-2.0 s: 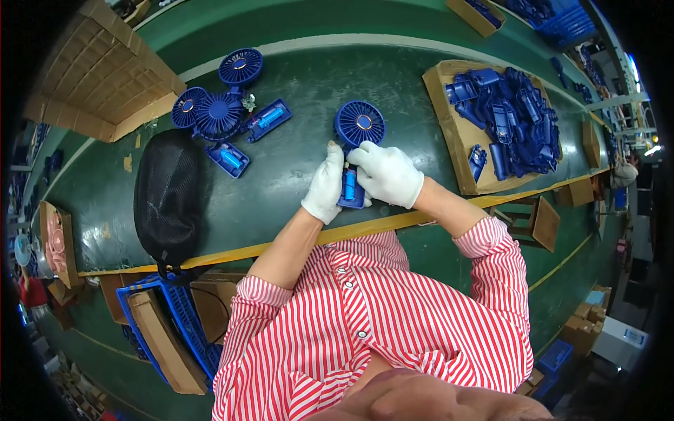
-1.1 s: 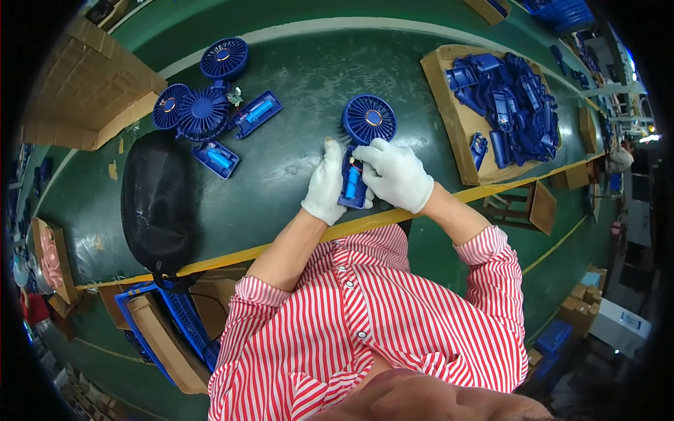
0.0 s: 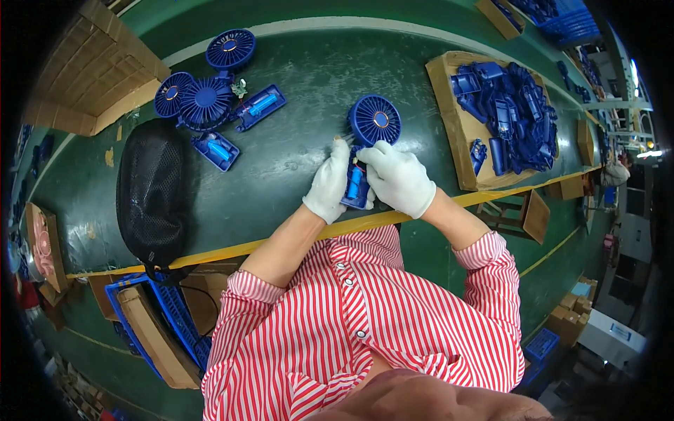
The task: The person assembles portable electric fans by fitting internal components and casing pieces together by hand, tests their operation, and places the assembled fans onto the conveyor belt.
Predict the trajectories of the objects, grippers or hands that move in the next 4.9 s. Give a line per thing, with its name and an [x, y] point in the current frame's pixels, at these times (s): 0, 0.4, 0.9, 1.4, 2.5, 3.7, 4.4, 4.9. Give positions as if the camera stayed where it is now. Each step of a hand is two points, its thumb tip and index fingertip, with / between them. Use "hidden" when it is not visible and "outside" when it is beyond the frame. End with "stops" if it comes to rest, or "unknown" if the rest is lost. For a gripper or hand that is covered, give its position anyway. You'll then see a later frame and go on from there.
blue handheld fan: [369, 141] [375, 144] [364, 137] [372, 138] [346, 133] [352, 128] [423, 168] [452, 136]
blue handle cover: [477, 156] [477, 156] [477, 156] [477, 156] [379, 174] [358, 161] [413, 197] [435, 176]
left hand: [336, 135]/[369, 166] [344, 138]/[371, 169] [354, 143]/[369, 141] [347, 144]/[363, 145] [341, 136]/[360, 135] [331, 130]/[372, 132] [354, 184]/[356, 151] [379, 169]/[374, 145]
right hand: [372, 165]/[363, 157] [370, 170]/[362, 158] [360, 172]/[370, 155] [415, 145]/[420, 136] [383, 175]/[380, 145] [359, 175]/[373, 139] [353, 203]/[354, 176] [362, 183]/[352, 174]

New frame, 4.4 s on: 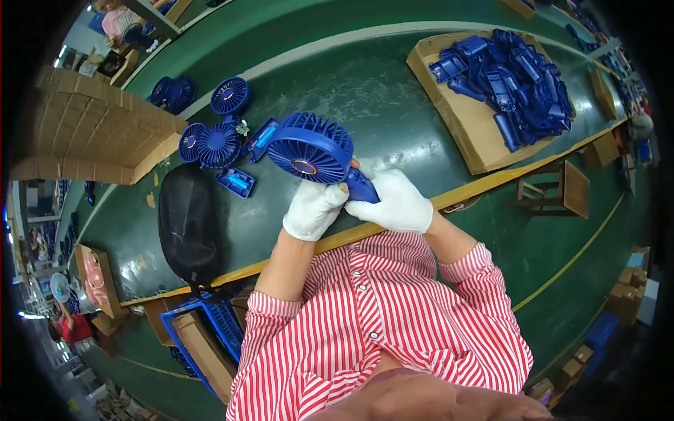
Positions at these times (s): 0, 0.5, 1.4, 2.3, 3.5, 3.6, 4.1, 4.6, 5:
blue handheld fan: [321, 158] [363, 123] [329, 20] stops
blue handle cover: [361, 186] [378, 163] [343, 23] stops
blue handheld fan: [180, 94] [180, 94] [180, 94] [330, 97] [421, 159] [405, 178] [398, 164] [371, 157] [359, 156]
left hand: [345, 190]/[349, 160] [370, 172]/[368, 151] [256, 28]/[232, 25] [343, 84]/[334, 56] [386, 191]/[396, 187] [378, 181]/[390, 175] [385, 197]/[392, 187] [370, 170]/[383, 174] [357, 159]/[376, 168]
right hand: [352, 207]/[352, 183] [359, 188]/[351, 182] [364, 184]/[352, 171] [400, 160]/[408, 112] [468, 138]/[426, 118] [438, 167]/[406, 140] [416, 155]/[411, 136] [408, 147]/[394, 134] [390, 175]/[383, 155]

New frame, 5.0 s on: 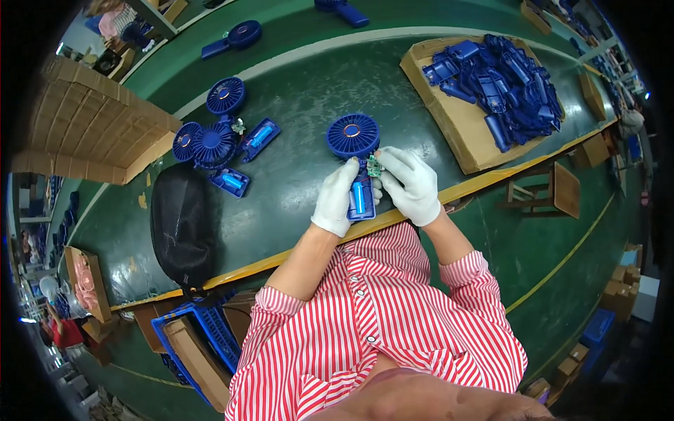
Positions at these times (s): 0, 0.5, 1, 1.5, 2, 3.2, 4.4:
right hand: [385, 174]/[379, 154] [379, 179]/[375, 165] [371, 193]/[366, 184] [375, 181]/[370, 163] [375, 172]/[366, 158] [376, 174]/[363, 161] [371, 188]/[359, 173]

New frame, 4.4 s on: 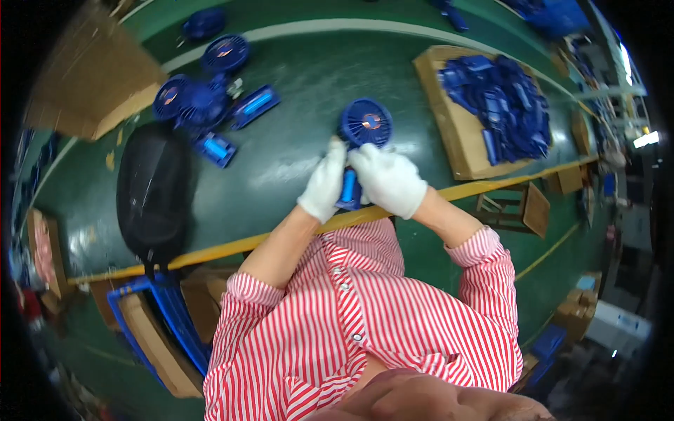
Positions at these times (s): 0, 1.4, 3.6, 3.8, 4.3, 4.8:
blue handheld fan: [362, 142] [332, 135] [328, 147] [331, 152] [351, 135] [339, 119]
blue handle cover: hidden [417, 114] [366, 182] [364, 185] [372, 174] [361, 167]
left hand: [338, 142]/[358, 159] [335, 144]/[349, 142] [345, 183]/[348, 156] [345, 187]/[344, 155] [361, 165]/[360, 147] [355, 158]/[352, 136]
right hand: [362, 178]/[354, 162] [440, 121]/[446, 114] [350, 201]/[348, 171] [353, 205]/[354, 181] [355, 192]/[355, 189] [345, 183]/[344, 176]

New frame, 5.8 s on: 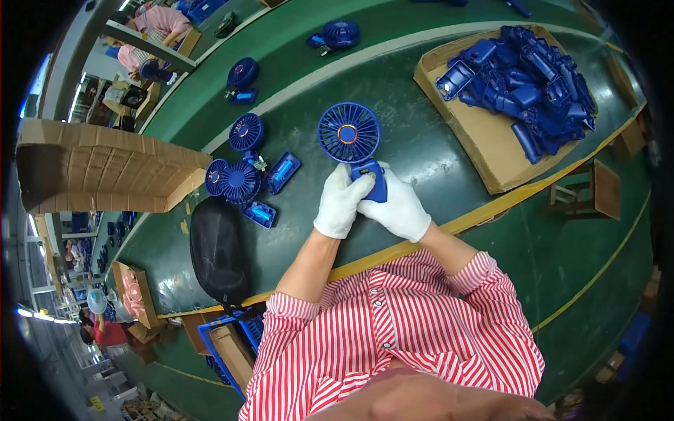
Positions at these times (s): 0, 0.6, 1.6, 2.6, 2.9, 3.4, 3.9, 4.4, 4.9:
blue handheld fan: [354, 147] [371, 138] [218, 88] [225, 98] stops
blue handle cover: [372, 182] [366, 181] hidden [234, 110] stops
blue handheld fan: [243, 78] [243, 78] [243, 78] [380, 172] [400, 180] [411, 168] [389, 211] [396, 192] [377, 180]
left hand: [372, 178]/[371, 159] [371, 162]/[377, 152] [243, 72]/[234, 70] [391, 213]/[394, 204] [375, 234]/[376, 206] [407, 229]/[398, 197] [361, 200]/[379, 194] [395, 210]/[401, 198] [388, 199]/[398, 194]
right hand: [359, 202]/[370, 167] [365, 211]/[365, 200] [367, 219]/[364, 196] [416, 161]/[385, 160] [424, 148]/[396, 151] [455, 141]/[417, 138] [410, 203]/[397, 172] [413, 186]/[406, 155] [397, 153]/[391, 153]

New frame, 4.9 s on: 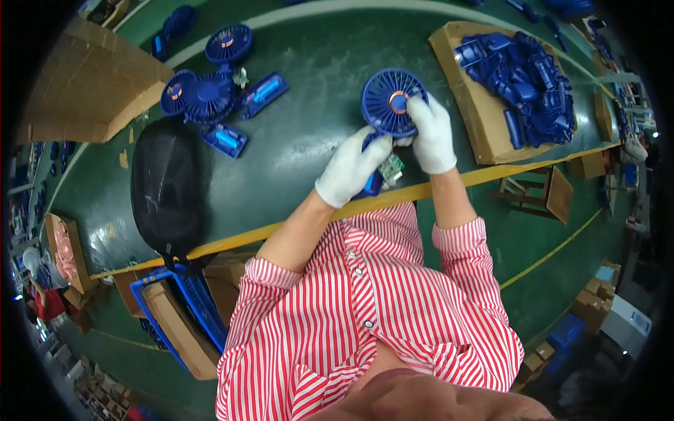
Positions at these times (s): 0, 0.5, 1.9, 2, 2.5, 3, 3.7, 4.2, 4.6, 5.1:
blue handheld fan: [389, 120] [363, 115] [369, 112] [373, 111] [378, 112] [376, 115] [367, 115] [371, 116] [377, 121] [380, 121]
left hand: [389, 144]/[396, 142] [363, 122]/[381, 132] [367, 126]/[384, 133] [370, 127]/[381, 126] [381, 139]/[380, 132] [375, 131]/[385, 135] [363, 124]/[381, 130] [367, 126]/[383, 132] [369, 123]/[387, 139] [371, 123]/[389, 140]
right hand: [411, 100]/[399, 99] [405, 159]/[395, 133] [399, 146]/[395, 136] [396, 143]/[395, 139] [392, 151]/[393, 149] [403, 139]/[401, 140] [393, 155]/[390, 143] [385, 161]/[382, 149] [391, 148]/[385, 130] [394, 145]/[387, 128]

